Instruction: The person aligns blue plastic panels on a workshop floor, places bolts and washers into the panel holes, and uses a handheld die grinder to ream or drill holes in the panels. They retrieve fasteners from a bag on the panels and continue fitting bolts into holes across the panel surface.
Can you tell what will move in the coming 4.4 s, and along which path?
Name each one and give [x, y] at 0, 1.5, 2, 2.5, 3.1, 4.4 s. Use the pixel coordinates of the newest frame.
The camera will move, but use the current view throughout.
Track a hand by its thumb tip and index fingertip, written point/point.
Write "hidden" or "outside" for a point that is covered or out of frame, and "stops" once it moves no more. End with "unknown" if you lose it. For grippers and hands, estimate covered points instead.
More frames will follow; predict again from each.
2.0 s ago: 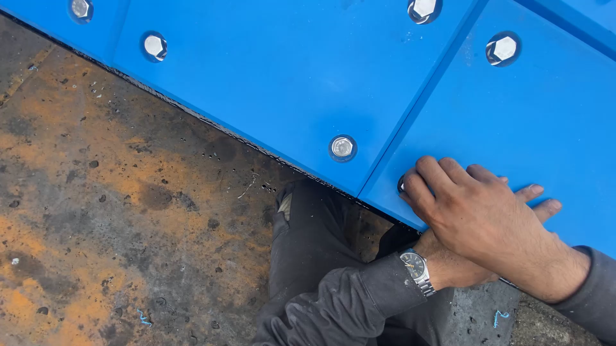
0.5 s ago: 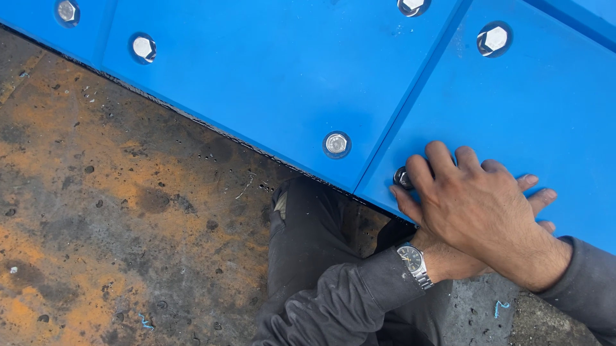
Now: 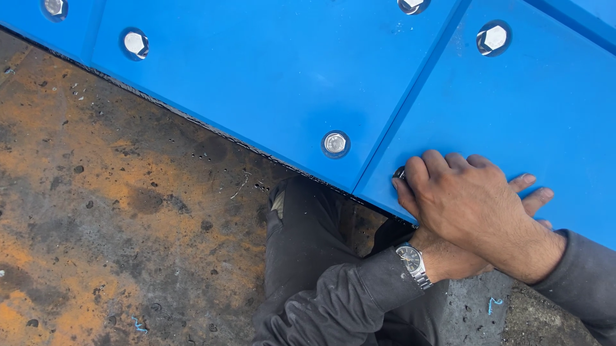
steel hex bolt: [400, 175] [443, 141] stops
left hand: [526, 249]/[552, 218] [516, 244]/[591, 203] [544, 246]/[598, 203] [525, 250]/[575, 210] [547, 254]/[603, 211] [552, 247]/[612, 203]
right hand: [401, 201]/[424, 183] outside outside outside outside outside

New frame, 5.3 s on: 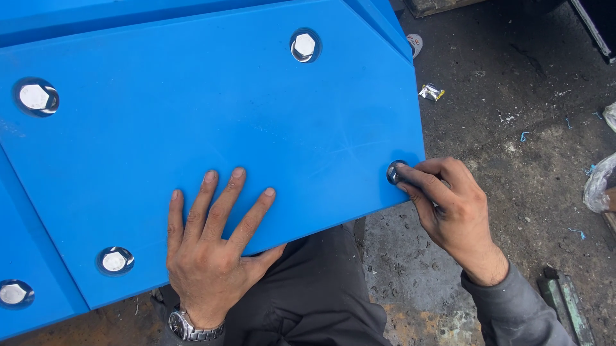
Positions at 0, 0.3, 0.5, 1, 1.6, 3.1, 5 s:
steel hex bolt: [397, 173] [397, 169] [398, 165] [388, 163] [388, 165] [380, 172] hidden
left hand: [290, 249]/[272, 198] [292, 247]/[274, 198] [291, 244]/[273, 195] [287, 244]/[266, 196] [286, 242]/[267, 194] [270, 254]/[251, 195] [221, 195]/[182, 169]
right hand: [402, 186]/[401, 168] [391, 178]/[409, 167] [388, 167]/[416, 174] [387, 173]/[412, 173] [385, 170]/[416, 169] [392, 180]/[416, 171] unknown

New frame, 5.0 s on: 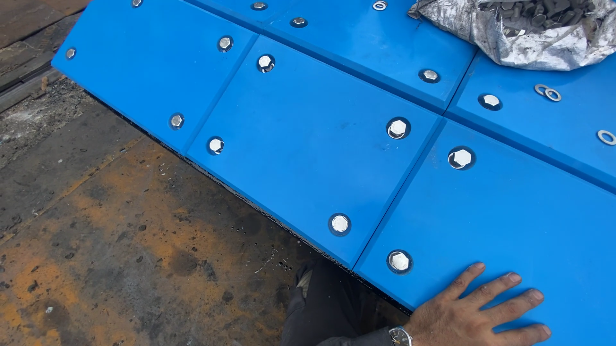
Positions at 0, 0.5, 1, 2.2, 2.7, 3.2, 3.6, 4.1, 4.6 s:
left hand: outside/[543, 330] outside/[562, 337] outside outside outside outside outside outside outside

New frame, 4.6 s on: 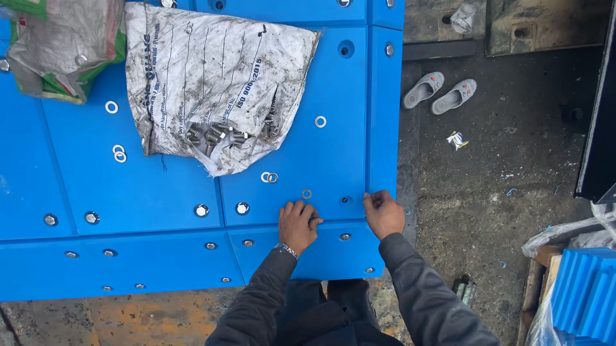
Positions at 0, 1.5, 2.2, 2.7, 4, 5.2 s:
steel flat washer: [321, 121] [321, 121] [321, 121] [321, 124] [343, 79] hidden
pair of steel washers: [269, 177] [269, 177] [269, 177] [288, 185] [302, 191] [300, 188]
left hand: [320, 219]/[312, 218] [333, 223]/[324, 219] [344, 212]/[337, 211] [299, 192]/[290, 185] [311, 192]/[301, 187] [312, 191]/[301, 189]
right hand: [364, 197]/[372, 200] [348, 154]/[379, 130] [359, 147]/[375, 129] [335, 133]/[330, 120] [272, 172]/[262, 165] [342, 60]/[339, 51]

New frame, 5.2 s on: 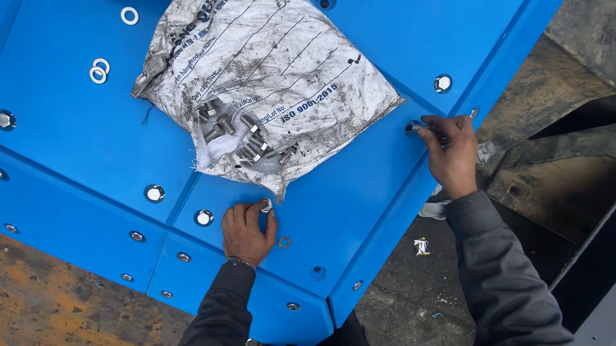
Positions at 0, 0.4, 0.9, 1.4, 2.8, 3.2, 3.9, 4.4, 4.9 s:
steel hex bolt: [416, 126] [414, 119] [422, 124] [428, 123] hidden [434, 111] [432, 129] [443, 134] [453, 139]
pair of steel washers: [266, 205] [270, 202] [273, 200] [275, 191] [281, 177] [283, 180] [284, 185] [289, 183] [299, 180]
left hand: [271, 213]/[264, 202] [276, 209]/[266, 199] [277, 207]/[269, 197] [280, 199]/[272, 190] [289, 184]/[283, 179] [290, 183]/[282, 180] [293, 191]/[286, 188] [297, 194]/[291, 189] [297, 191]/[291, 187]
right hand: [420, 131]/[426, 119] [411, 124]/[414, 112] [418, 132]/[422, 123] [425, 131]/[433, 124] [433, 121]/[451, 129] [437, 118]/[449, 101] [439, 137]/[448, 125] [436, 136]/[458, 140] [455, 153]/[468, 140]

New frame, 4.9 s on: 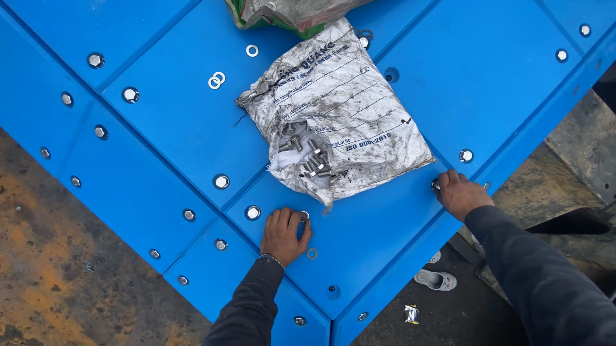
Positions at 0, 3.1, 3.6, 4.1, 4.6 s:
steel hex bolt: [436, 185] [507, 202] stops
pair of steel washers: [304, 216] [401, 242] stops
green and grey plastic sack: [294, 13] [294, 13] outside outside outside
white woven bag of bolts: [332, 115] [332, 115] [332, 115] [332, 115] [501, 78]
left hand: [308, 223]/[302, 219] [351, 112]/[355, 123] outside [387, 118]/[380, 95] [411, 118]/[407, 119]

